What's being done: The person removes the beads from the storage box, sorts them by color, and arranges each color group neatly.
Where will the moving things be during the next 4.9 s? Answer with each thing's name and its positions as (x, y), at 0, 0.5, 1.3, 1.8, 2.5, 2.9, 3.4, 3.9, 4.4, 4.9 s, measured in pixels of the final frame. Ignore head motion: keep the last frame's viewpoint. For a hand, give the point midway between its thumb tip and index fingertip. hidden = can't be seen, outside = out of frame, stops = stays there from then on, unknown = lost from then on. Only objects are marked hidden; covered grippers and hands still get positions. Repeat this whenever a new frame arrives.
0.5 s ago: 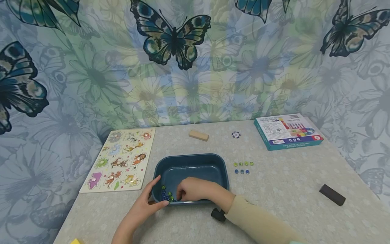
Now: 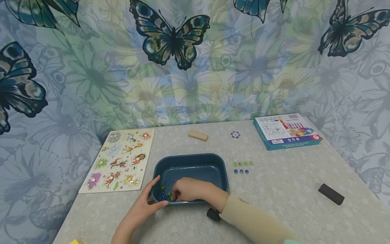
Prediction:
blue glass bead: (174, 199) (178, 191) (252, 168) (252, 170) hidden hidden hidden (253, 171) stops
green glass bead: hidden hidden hidden hidden hidden hidden hidden hidden (208, 197) (202, 186)
right hand: (170, 201) (174, 193) (246, 169) (247, 172) (233, 164) (207, 175) (208, 189) (213, 194) (209, 196) (199, 186)

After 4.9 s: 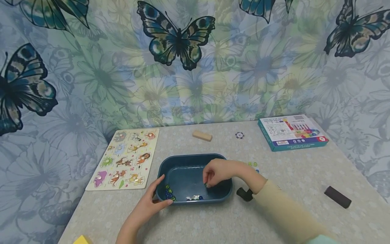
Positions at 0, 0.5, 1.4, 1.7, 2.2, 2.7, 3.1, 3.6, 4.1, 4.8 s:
green glass bead: (206, 185) (241, 164) (262, 164) stops
blue glass bead: hidden hidden hidden hidden hidden hidden hidden hidden (185, 198) (209, 175)
right hand: (203, 185) (237, 166) (257, 165) (253, 160) (216, 173) (208, 193) (203, 197) (190, 198) (182, 200) (205, 177)

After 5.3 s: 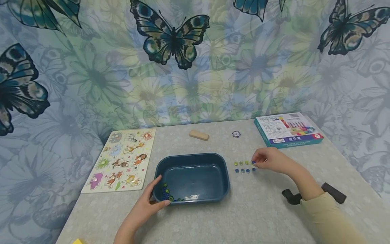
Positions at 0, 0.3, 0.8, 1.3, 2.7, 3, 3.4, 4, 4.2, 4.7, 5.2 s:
blue glass bead: (254, 163) (261, 168) stops
green glass bead: hidden hidden hidden hidden (180, 198) (181, 198) (188, 186) (243, 161) (256, 158) (264, 161) (263, 162)
right hand: (248, 164) (257, 169) (254, 169) (237, 159) (175, 201) (177, 200) (185, 187) (238, 163) (250, 159) (259, 162) (258, 162)

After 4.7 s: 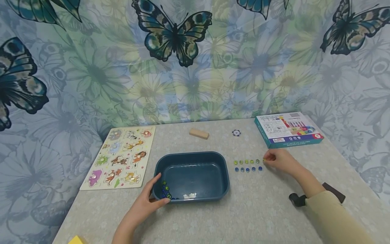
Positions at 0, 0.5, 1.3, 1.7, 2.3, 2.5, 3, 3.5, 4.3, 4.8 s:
green glass bead: hidden hidden hidden hidden hidden hidden hidden hidden (176, 197) (186, 186)
right hand: (259, 161) (258, 161) (243, 156) (206, 179) (206, 194) (202, 196) (186, 196) (178, 199) (172, 199) (181, 187)

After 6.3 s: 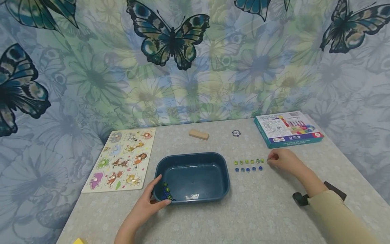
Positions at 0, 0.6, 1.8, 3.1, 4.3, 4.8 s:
blue glass bead: hidden hidden hidden (176, 191) (266, 167) (265, 168)
right hand: (263, 161) (261, 159) (183, 188) (173, 191) (261, 168) (260, 169)

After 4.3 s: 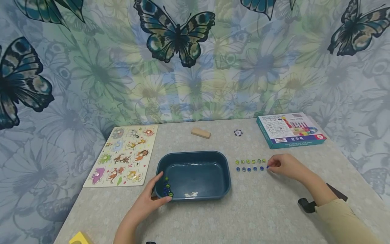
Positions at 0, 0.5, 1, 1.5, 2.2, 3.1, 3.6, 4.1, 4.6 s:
green glass bead: (171, 195) (171, 195) (171, 195) (171, 195) (171, 195) (171, 193) (173, 193) (192, 175) (238, 159)
right hand: (263, 168) (261, 169) (258, 160) (222, 168) (181, 194) (166, 197) (171, 195) (188, 177) (233, 160)

